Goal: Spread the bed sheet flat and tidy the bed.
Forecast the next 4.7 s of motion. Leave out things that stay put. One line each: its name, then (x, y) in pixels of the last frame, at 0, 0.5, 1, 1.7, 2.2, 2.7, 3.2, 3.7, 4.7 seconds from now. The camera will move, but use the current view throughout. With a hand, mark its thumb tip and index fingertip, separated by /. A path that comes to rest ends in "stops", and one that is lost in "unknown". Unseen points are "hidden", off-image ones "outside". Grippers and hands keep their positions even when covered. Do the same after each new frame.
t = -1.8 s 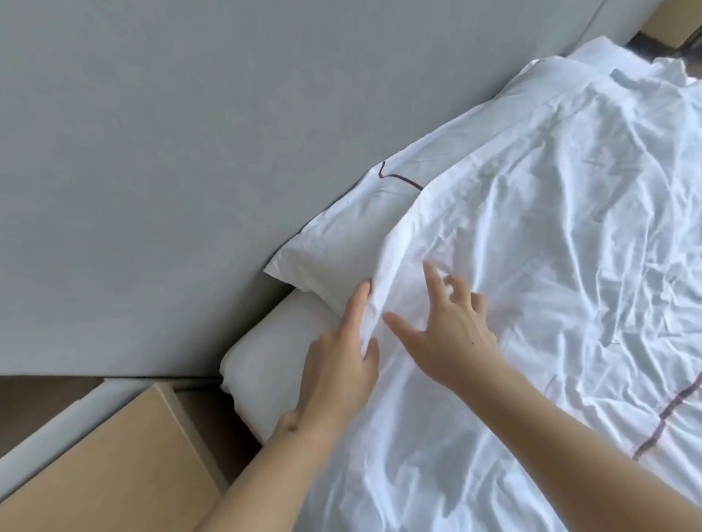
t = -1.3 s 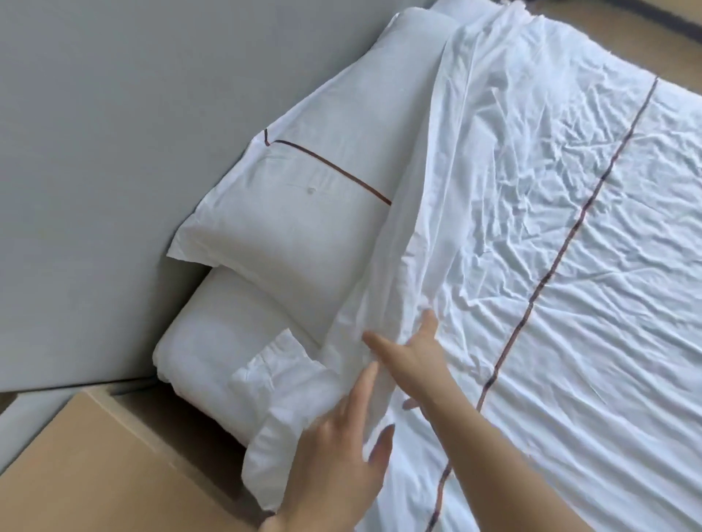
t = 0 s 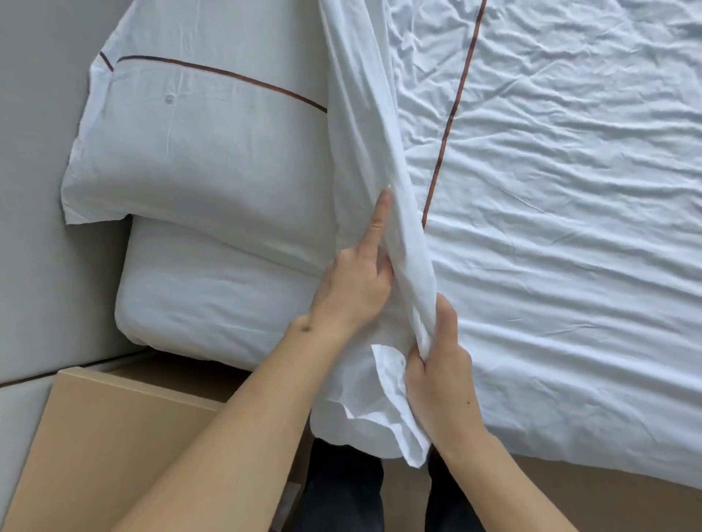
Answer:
white duvet with brown stripe: (537, 219) outside outside outside outside outside outside outside outside
left hand: (389, 252)/(384, 182) outside/(698, 213) outside (678, 495)/(655, 429) (595, 471)/(647, 436) outside (655, 472)/(582, 409) (595, 486)/(562, 434) outside
right hand: (421, 346)/(421, 296) outside outside outside outside outside outside outside outside

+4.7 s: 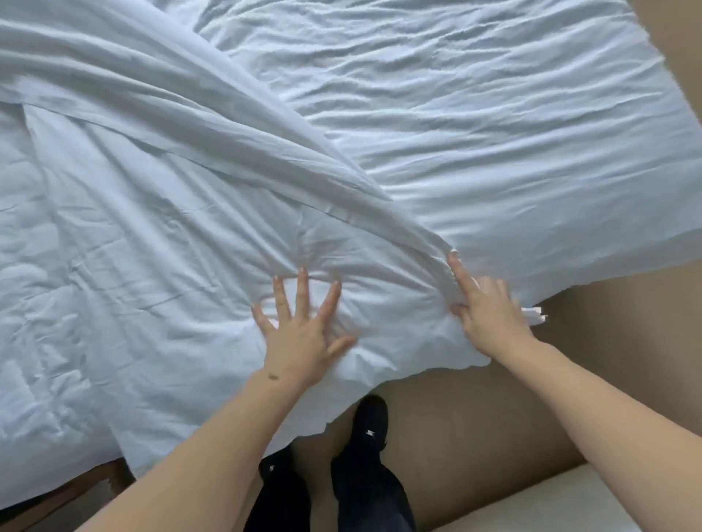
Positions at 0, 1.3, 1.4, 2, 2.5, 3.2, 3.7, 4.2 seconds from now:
white duvet with brown stripe: (340, 154) (321, 204) (322, 208) (312, 70) stops
left hand: (356, 334)/(335, 281) (258, 434)/(233, 377) (250, 438)/(231, 380) (243, 449)/(236, 402) (272, 445)/(264, 385) outside outside outside
right hand: (455, 307)/(453, 252) (404, 315)/(424, 267) (414, 323)/(424, 276) (450, 323)/(460, 267) (402, 372)/(383, 303) outside outside outside

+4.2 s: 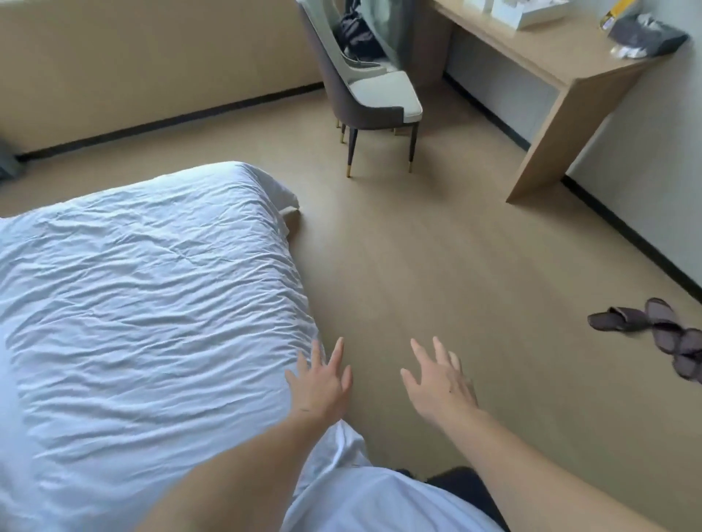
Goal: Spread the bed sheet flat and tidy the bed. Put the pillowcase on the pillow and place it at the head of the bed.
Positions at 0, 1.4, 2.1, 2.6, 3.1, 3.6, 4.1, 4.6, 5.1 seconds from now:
left hand: (348, 364)/(339, 336) (295, 116)/(280, 116) (206, 63)/(186, 61) (102, 63)/(81, 62) (35, 57)/(12, 56) outside outside outside outside
right hand: (405, 366)/(414, 336) (318, 85)/(308, 80) (208, 42)/(194, 41) (89, 28)/(72, 29) (9, 35)/outside outside outside outside outside

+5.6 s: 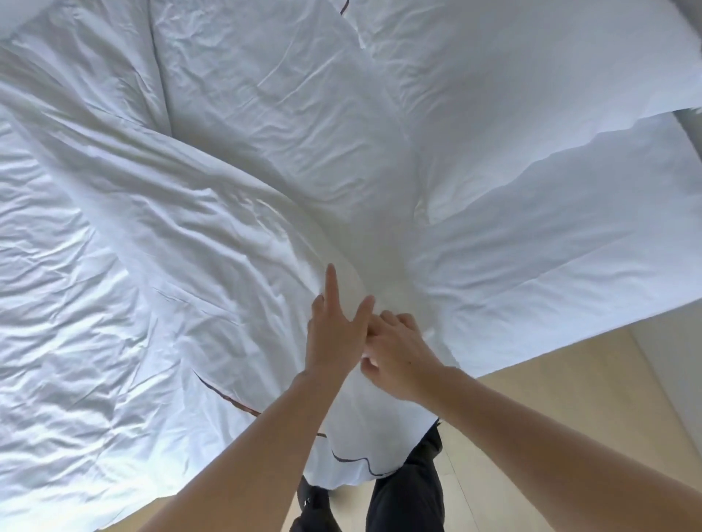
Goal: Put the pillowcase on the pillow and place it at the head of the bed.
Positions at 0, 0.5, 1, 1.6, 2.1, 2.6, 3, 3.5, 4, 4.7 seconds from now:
white duvet with brown stripe: (165, 285) (123, 294) (25, 349) (34, 342) (34, 342) (34, 342) (34, 342) (199, 361) (150, 379) (161, 298)
left hand: (370, 298)/(330, 263) (233, 430)/(222, 355) outside outside outside outside (180, 524)/(157, 489) (251, 472)/(223, 445) (244, 514)/(232, 482) outside/(79, 527)
right hand: (366, 356)/(357, 353) (278, 414)/(312, 354) outside outside outside/(65, 501) outside/(137, 495) (245, 512)/(245, 470) (265, 476)/(267, 448) outside/(275, 511) outside/(132, 498)

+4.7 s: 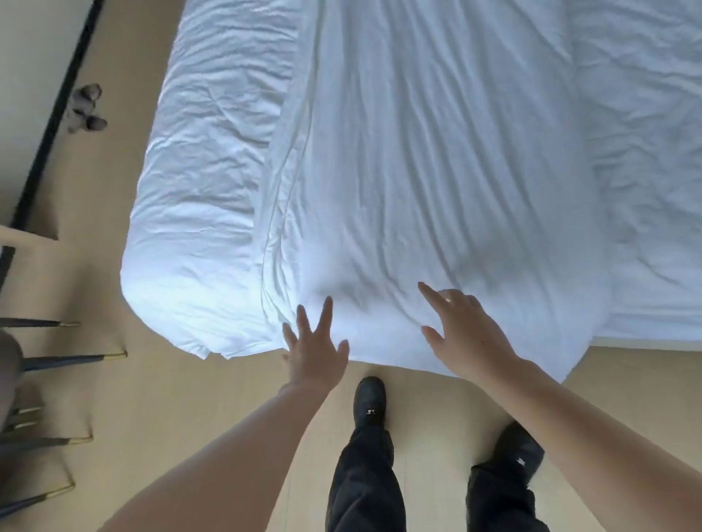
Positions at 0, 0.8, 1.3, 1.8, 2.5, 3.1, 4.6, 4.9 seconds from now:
white duvet with brown stripe: (362, 154) (362, 154) (349, 204) (329, 216) (184, 200) (175, 216) (229, 240) (213, 245)
left hand: (344, 338)/(326, 295) (308, 306)/(271, 270) (323, 317)/(283, 275) (308, 357)/(293, 312) (154, 303)/(132, 293) (118, 272)/(129, 269) (152, 312)/(187, 325) (144, 318)/(114, 319)
right hand: (425, 322)/(423, 277) (329, 305)/(326, 260) (329, 305)/(321, 261) (344, 328)/(313, 284) (192, 279)/(171, 251) (148, 266)/(136, 251) (158, 266)/(151, 251) (155, 266)/(148, 251)

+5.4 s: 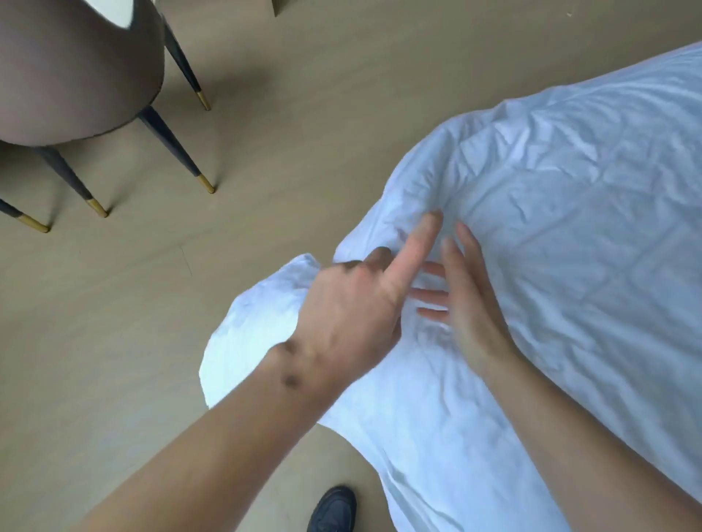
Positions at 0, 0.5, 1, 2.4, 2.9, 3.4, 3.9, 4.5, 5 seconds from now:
white duvet with brown stripe: (548, 274) outside outside outside outside outside outside outside outside
left hand: (377, 302)/(425, 210) outside unknown
right hand: (442, 240)/(451, 219) outside unknown

